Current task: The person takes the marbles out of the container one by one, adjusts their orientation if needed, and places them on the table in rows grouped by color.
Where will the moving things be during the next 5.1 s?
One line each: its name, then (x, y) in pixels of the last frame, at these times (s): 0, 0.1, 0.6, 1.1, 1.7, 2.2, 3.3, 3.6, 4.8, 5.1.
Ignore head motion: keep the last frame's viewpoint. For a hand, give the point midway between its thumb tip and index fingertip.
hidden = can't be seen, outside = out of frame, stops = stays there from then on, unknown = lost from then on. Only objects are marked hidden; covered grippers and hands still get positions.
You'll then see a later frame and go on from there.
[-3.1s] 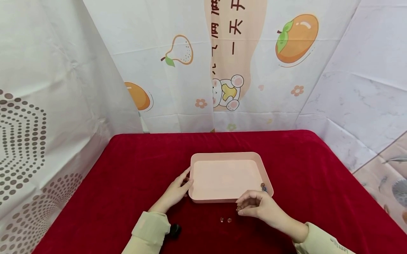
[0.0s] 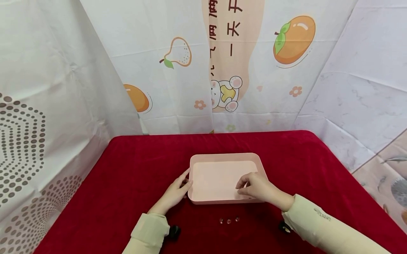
right hand: (237, 193) (237, 193) (237, 198) (238, 200) (238, 201) (240, 200) (242, 200) (239, 201) (236, 192) (235, 191)

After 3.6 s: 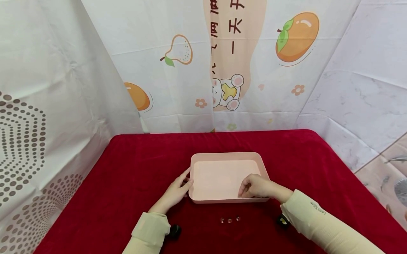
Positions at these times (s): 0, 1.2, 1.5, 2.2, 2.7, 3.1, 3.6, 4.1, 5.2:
blue glass marble: hidden hidden (239, 188) (237, 191) (232, 203) (227, 215) (225, 227) (225, 230) (225, 231)
right hand: (241, 200) (237, 192) (237, 190) (235, 193) (231, 206) (225, 219) (222, 232) (222, 236) (222, 236)

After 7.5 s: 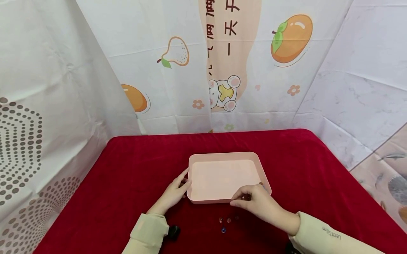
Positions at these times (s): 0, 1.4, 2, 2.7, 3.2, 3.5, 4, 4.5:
right hand: (231, 206) (258, 181) (259, 182) (260, 187) (262, 189) (262, 188) (262, 182) (262, 184)

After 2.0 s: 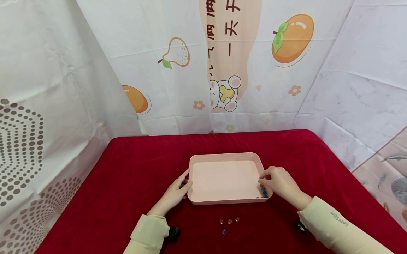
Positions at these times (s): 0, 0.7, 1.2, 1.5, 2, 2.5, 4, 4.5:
amber glass marble: (262, 186) (261, 186) (261, 185) (261, 184) (263, 179) (265, 181) (246, 216) (246, 218)
right hand: (260, 183) (262, 187) (263, 190) (263, 188) (263, 183) (263, 185) (245, 221) (245, 224)

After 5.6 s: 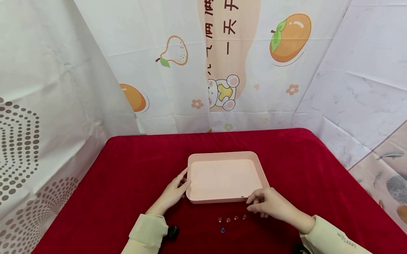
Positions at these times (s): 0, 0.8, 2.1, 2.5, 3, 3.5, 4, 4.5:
blue glass marble: (263, 193) (263, 193) hidden hidden (262, 188) (257, 180) (253, 185) (249, 193)
right hand: (246, 210) (259, 193) (263, 197) (263, 197) (263, 194) (256, 184) (252, 190) (248, 197)

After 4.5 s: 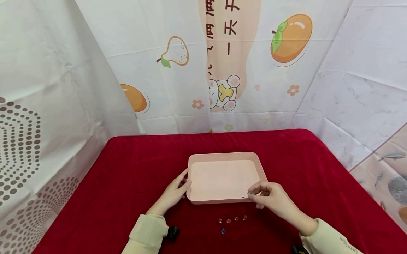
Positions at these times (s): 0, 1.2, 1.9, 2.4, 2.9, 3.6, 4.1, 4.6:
blue glass marble: (250, 193) (235, 218) (232, 228) stops
right hand: (248, 198) (233, 223) (230, 233) (230, 234) (230, 233) (237, 220) (247, 203) (260, 193)

